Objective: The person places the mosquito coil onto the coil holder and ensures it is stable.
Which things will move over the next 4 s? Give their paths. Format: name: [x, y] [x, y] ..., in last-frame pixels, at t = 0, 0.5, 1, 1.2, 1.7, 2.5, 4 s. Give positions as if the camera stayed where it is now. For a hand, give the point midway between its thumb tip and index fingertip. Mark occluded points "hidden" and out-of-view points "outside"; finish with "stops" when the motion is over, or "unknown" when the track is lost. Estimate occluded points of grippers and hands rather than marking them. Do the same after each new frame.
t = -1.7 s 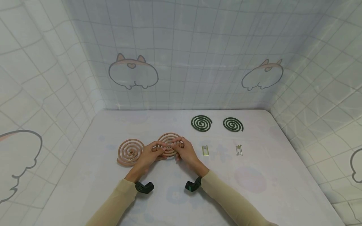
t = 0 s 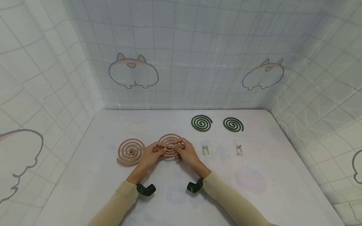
left hand: [161, 149] [161, 148] [161, 149] [161, 149] [160, 149] [160, 149] [170, 132]
right hand: [167, 145] [167, 145] [166, 147] [166, 147] [165, 148] [165, 147] [184, 135]

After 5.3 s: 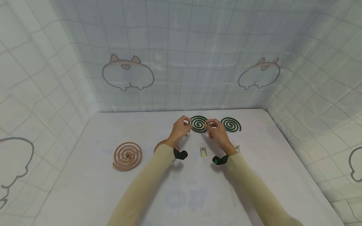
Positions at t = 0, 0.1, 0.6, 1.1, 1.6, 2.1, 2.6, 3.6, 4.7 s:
green mosquito coil: [199, 124] [199, 124] [199, 124] [199, 124] [199, 124] [199, 125] [199, 127] [200, 131] [204, 136]
left hand: [187, 124] [187, 124] [188, 125] [188, 125] [188, 125] [189, 126] [189, 128] [192, 132] [195, 137]
right hand: [201, 124] [202, 124] [202, 123] [202, 123] [202, 123] [202, 123] [202, 123] [203, 127] [204, 136]

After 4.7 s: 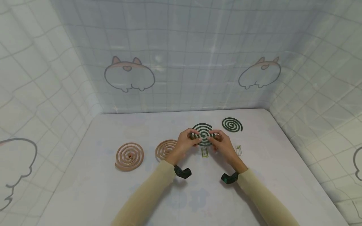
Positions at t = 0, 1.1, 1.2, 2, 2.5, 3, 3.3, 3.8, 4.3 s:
green mosquito coil: [204, 135] [205, 142] [205, 143] stops
left hand: [196, 137] [199, 146] stops
right hand: [204, 136] [206, 143] [206, 143] stops

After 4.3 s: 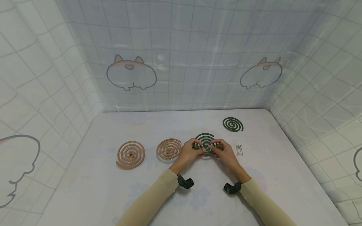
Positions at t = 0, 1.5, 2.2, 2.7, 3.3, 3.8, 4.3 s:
left hand: [200, 148] [197, 145] [196, 140] [202, 134] [216, 128] [224, 128] [225, 127]
right hand: [206, 145] [207, 145] [211, 144] [218, 139] [230, 132] [238, 126] [240, 123]

